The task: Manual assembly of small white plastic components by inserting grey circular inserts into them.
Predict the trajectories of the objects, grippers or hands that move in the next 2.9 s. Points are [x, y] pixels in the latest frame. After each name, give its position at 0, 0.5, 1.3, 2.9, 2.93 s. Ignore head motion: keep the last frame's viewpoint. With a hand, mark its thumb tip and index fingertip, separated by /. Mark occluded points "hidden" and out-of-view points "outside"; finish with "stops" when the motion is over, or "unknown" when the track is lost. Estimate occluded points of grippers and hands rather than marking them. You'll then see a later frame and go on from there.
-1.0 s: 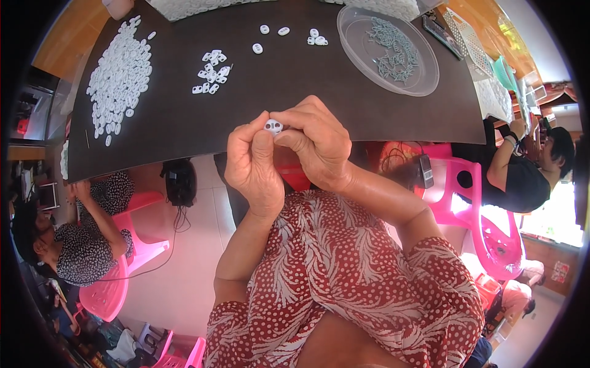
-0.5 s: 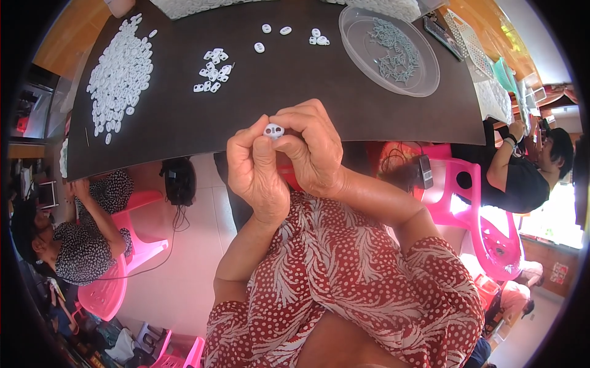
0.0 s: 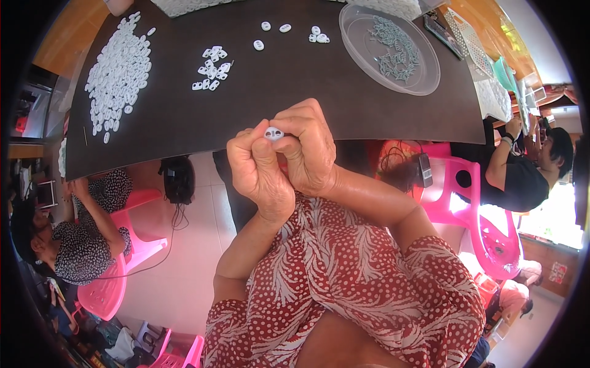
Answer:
white oval plastic component with two holes: [274, 133] [278, 119] hidden hidden hidden
left hand: [262, 142]/[265, 128] [260, 126]/[263, 114] [227, 68]/[231, 65] [309, 40]/[311, 34] [309, 41]/[311, 34]
right hand: [269, 140]/[278, 122] [279, 119]/[282, 109] outside [348, 109]/[352, 107] [348, 109]/[352, 107]

